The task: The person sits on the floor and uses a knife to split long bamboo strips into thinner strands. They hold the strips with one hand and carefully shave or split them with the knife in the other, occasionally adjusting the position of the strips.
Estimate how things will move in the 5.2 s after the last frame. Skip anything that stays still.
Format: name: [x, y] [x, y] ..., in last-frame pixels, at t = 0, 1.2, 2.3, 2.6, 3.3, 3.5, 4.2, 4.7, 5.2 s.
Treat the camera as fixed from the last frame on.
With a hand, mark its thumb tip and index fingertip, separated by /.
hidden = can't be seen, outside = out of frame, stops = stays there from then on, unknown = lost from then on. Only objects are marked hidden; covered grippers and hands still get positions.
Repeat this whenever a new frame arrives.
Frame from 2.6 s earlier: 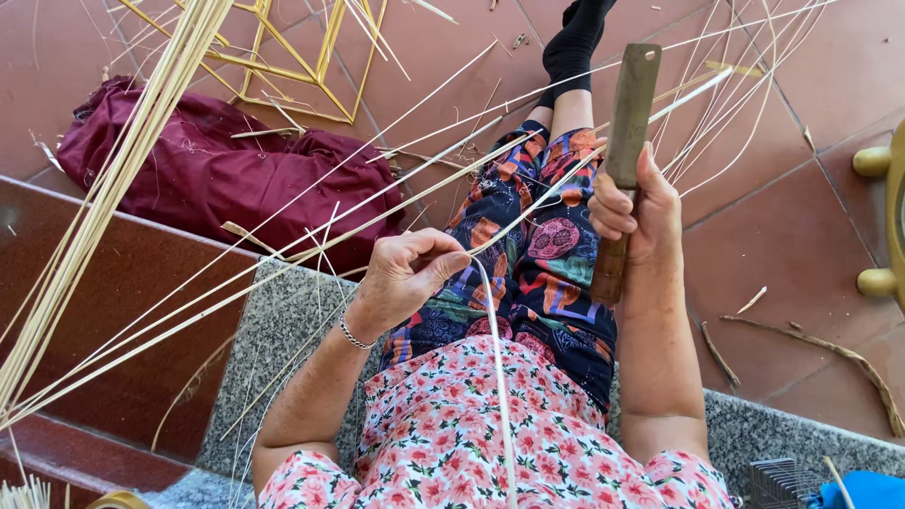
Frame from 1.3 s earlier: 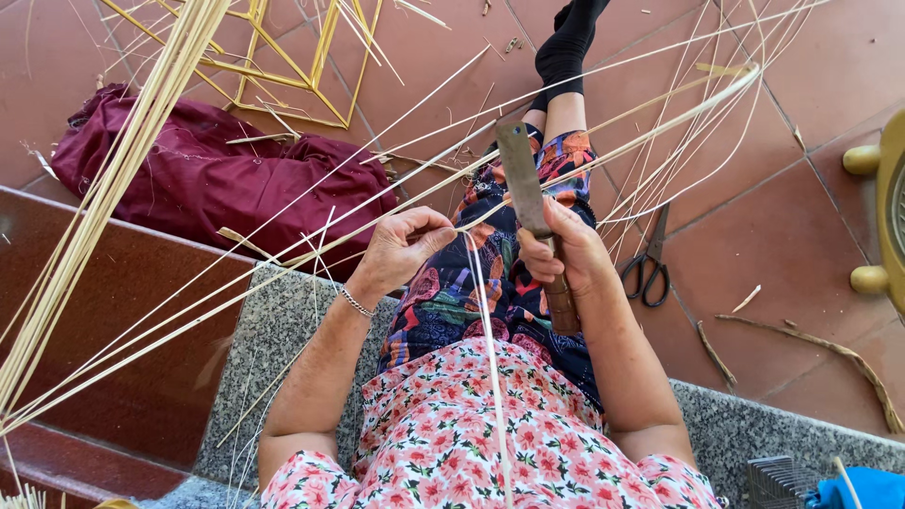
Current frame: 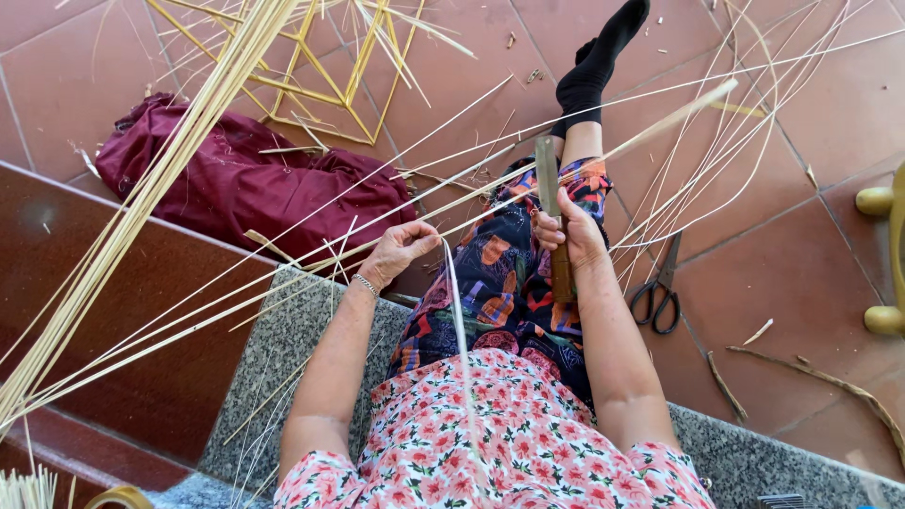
cleaver knife with wooden handle: [553, 219] hidden [589, 270] [578, 249] [589, 219] [591, 217] [519, 254] [528, 241] [537, 233]
flexible pale bamboo strip: [495, 209] [679, 362] [539, 274] [526, 254] [533, 220] [525, 220] [498, 238] [487, 227] [486, 227]
left hand: [437, 240]/[440, 238] [446, 433]/[450, 421] [486, 317]/[481, 308] [487, 307]/[480, 299] [468, 276]/[462, 274] [462, 267]/[460, 266] [466, 254]/[465, 252] [452, 251]/[453, 251] [448, 246]/[449, 246]
right hand: [567, 185]/[541, 190] [546, 477]/[499, 473] [620, 251]/[560, 249] [605, 225]/[556, 223] [613, 189]/[582, 198] [616, 184]/[585, 187] [538, 231]/[500, 237] [539, 211]/[505, 216] [546, 202]/[519, 205]

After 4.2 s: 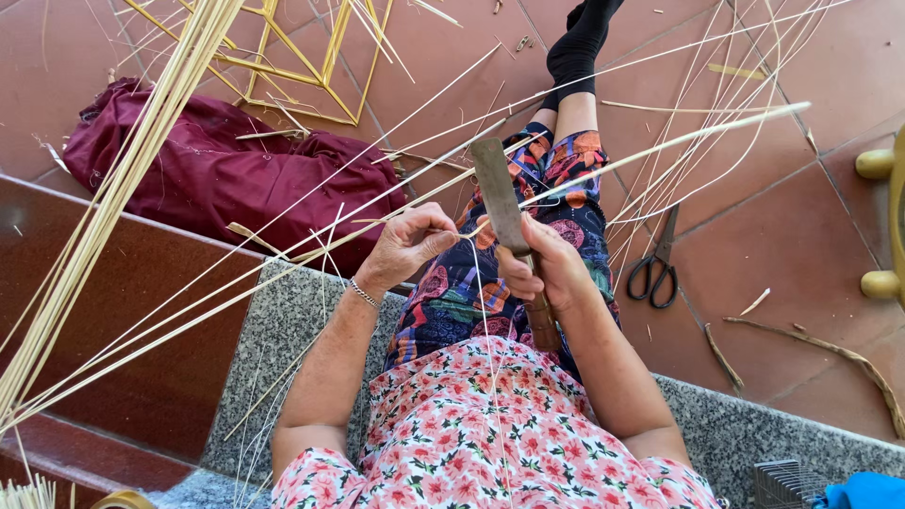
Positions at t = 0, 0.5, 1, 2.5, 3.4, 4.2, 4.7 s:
cleaver knife with wooden handle: [511, 240] [520, 222] [530, 212] [503, 237] [523, 224] [535, 283] [556, 274]
flexible pale bamboo strip: [488, 223] [477, 209] [476, 208] [468, 213] [483, 203] [631, 240] [550, 233]
left hand: [455, 241]/[454, 238] [441, 236]/[442, 235] [438, 230]/[439, 230] [453, 230]/[452, 232] [458, 219]/[459, 220] [322, 226]/[322, 222] [392, 244]/[388, 218]
right hand: [530, 215]/[489, 223] [530, 190]/[495, 197] [538, 180]/[510, 183] [507, 200]/[485, 211] [521, 178]/[497, 190] [508, 254]/[492, 248] [555, 249]/[532, 236]

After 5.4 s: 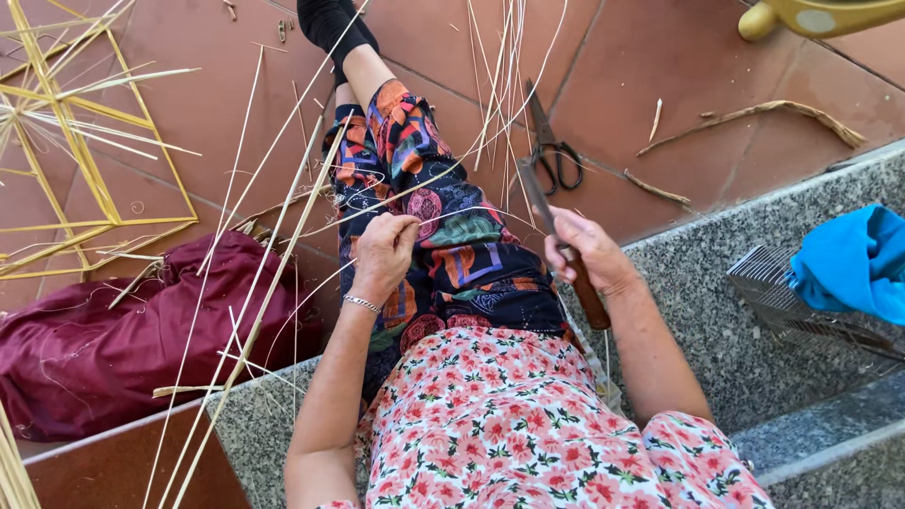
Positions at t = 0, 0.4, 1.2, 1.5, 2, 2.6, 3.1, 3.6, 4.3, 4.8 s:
cleaver knife with wooden handle: [561, 243] [548, 247] [498, 242] [461, 252] [424, 286] [417, 274] [402, 262] [409, 229] [410, 270] [429, 240]
flexible pale bamboo strip: [488, 209] [471, 213] [471, 218] [473, 210] [434, 194] [428, 175] [415, 167] [383, 172] [371, 164] [382, 177]
left hand: [417, 227]/[415, 223] [388, 237]/[386, 235] [325, 331]/[329, 328] [372, 293]/[384, 276] [380, 289]/[379, 274] [380, 299]/[383, 289] [359, 330]/[364, 325] [328, 332]/[330, 327] [342, 301]/[346, 294] [344, 306]/[344, 297]
right hand: [558, 218]/[535, 210] [531, 212]/[514, 202] [506, 221]/[463, 211] [461, 239]/[424, 227] [415, 291]/[393, 254] [413, 265]/[398, 253] [402, 248]/[393, 238] [403, 221]/[381, 192] [401, 260]/[374, 231] [420, 221]/[393, 184]

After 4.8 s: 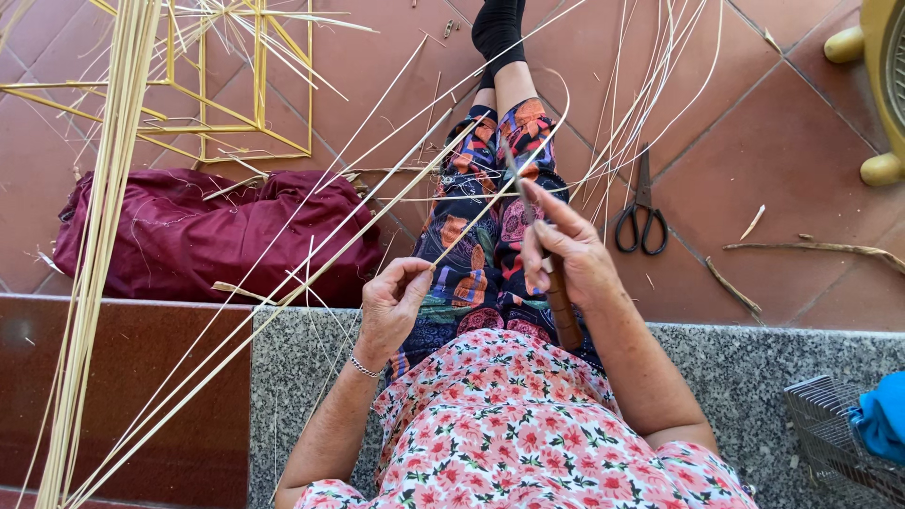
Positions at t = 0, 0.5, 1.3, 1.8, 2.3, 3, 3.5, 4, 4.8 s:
cleaver knife with wooden handle: [540, 243] [524, 246] [518, 224] [499, 257] [476, 252] [509, 236] [556, 209] [626, 185] [643, 207]
flexible pale bamboo strip: [516, 173] [530, 174] [502, 209] [462, 227] [486, 212] [527, 195] [522, 209] [508, 217] [415, 239]
left hand: [430, 275]/[432, 268] [419, 286]/[422, 277] [341, 312]/[343, 303] [326, 318]/[329, 311] [382, 284]/[382, 262] [427, 282]/[429, 280] [375, 305]/[379, 301] [328, 314]/[332, 306] [380, 258]/[387, 235]
right hand: [540, 223]/[525, 182] [523, 229]/[501, 210] [520, 214]/[512, 207] [495, 241]/[476, 232] [473, 243]/[464, 233] [513, 227]/[512, 218] [555, 205]/[557, 194] [630, 175]/[635, 166] [621, 207]/[632, 170]

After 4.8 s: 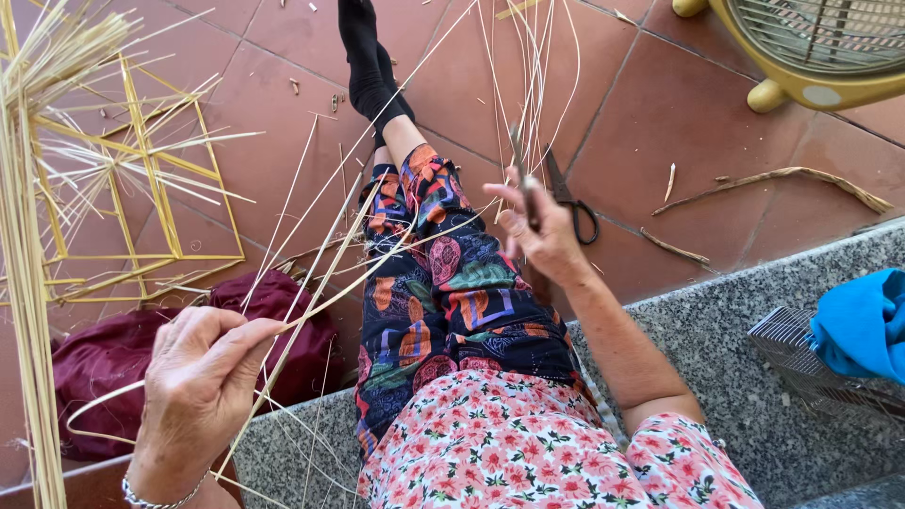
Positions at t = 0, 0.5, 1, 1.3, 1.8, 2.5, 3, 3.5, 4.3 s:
cleaver knife with wooden handle: [529, 205] [538, 218] [584, 174] [547, 197] [535, 163] [576, 106] [580, 108] [559, 152] [513, 169]
flexible pale bamboo strip: [304, 314] [426, 176] [574, 85] [570, 73] [501, 114] [551, 63] [557, 51] hidden hidden
thin split bamboo strand: [474, 216] [474, 216] [474, 216] [474, 216] [469, 165] [498, 146] [489, 118] [479, 179] [475, 181]
left hand: [276, 342]/[273, 321] [308, 144]/[331, 135] [416, 136]/[426, 100] [348, 195]/[324, 160] [367, 227]/[367, 231] [441, 209]/[433, 173] [405, 196]/[413, 199] [414, 192]/[424, 200] [435, 222]/[413, 193]
right hand: [508, 212]/[509, 175] [514, 221]/[512, 209] [569, 159]/[566, 166] [528, 180]/[526, 186] [515, 152]/[513, 158] [561, 94]/[558, 100] [564, 93]/[564, 102] [532, 144]/[533, 151] [489, 169]/[490, 173]

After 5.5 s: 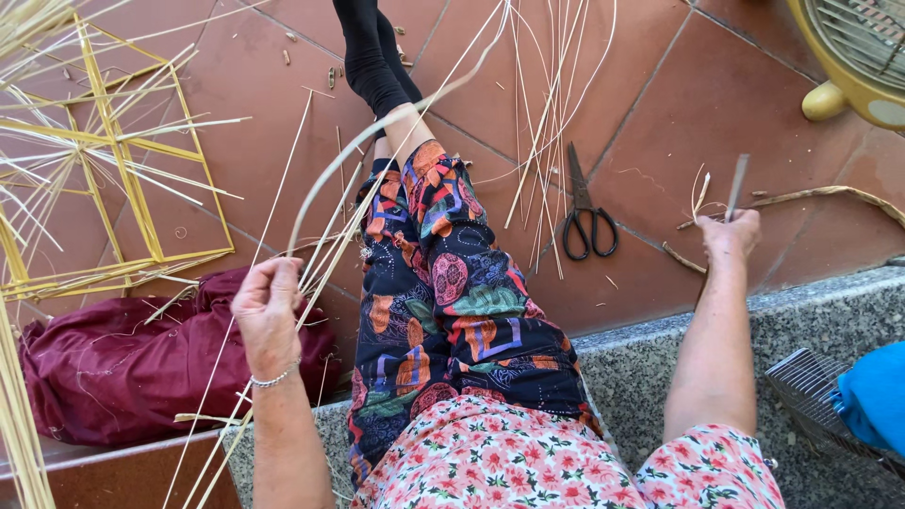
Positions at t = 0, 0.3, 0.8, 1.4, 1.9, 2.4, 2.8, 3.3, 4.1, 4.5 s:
cleaver knife with wooden handle: [730, 219] [616, 220] [577, 176] [661, 162] [572, 189] [510, 237] [438, 265] [411, 279] [356, 356] [360, 364]
thin split bamboo strand: [389, 120] [499, 148] [541, 179] [640, 95] hidden hidden hidden hidden hidden hidden
long straight bamboo strip: [330, 223] [330, 223] [330, 223] [330, 223] [378, 222] [363, 288] [358, 301] [316, 283] [215, 448] outside
left hand: [288, 264]/[295, 264] [407, 280]/[405, 275] [433, 287]/[431, 280] [368, 258]/[358, 237] [378, 234]/[373, 234] [381, 279]/[382, 277] [295, 404]/[292, 398] [205, 498]/[199, 493] [311, 370]/[300, 363] [306, 376]/[298, 378]
right hand: [706, 215]/[728, 213] [594, 198]/[587, 203] [556, 161]/[558, 167] [618, 132]/[617, 139] [551, 191]/[569, 183] [506, 201]/[476, 206] [431, 228]/[408, 232] [397, 250]/[387, 248] [336, 348]/[325, 332] [339, 355]/[331, 333]

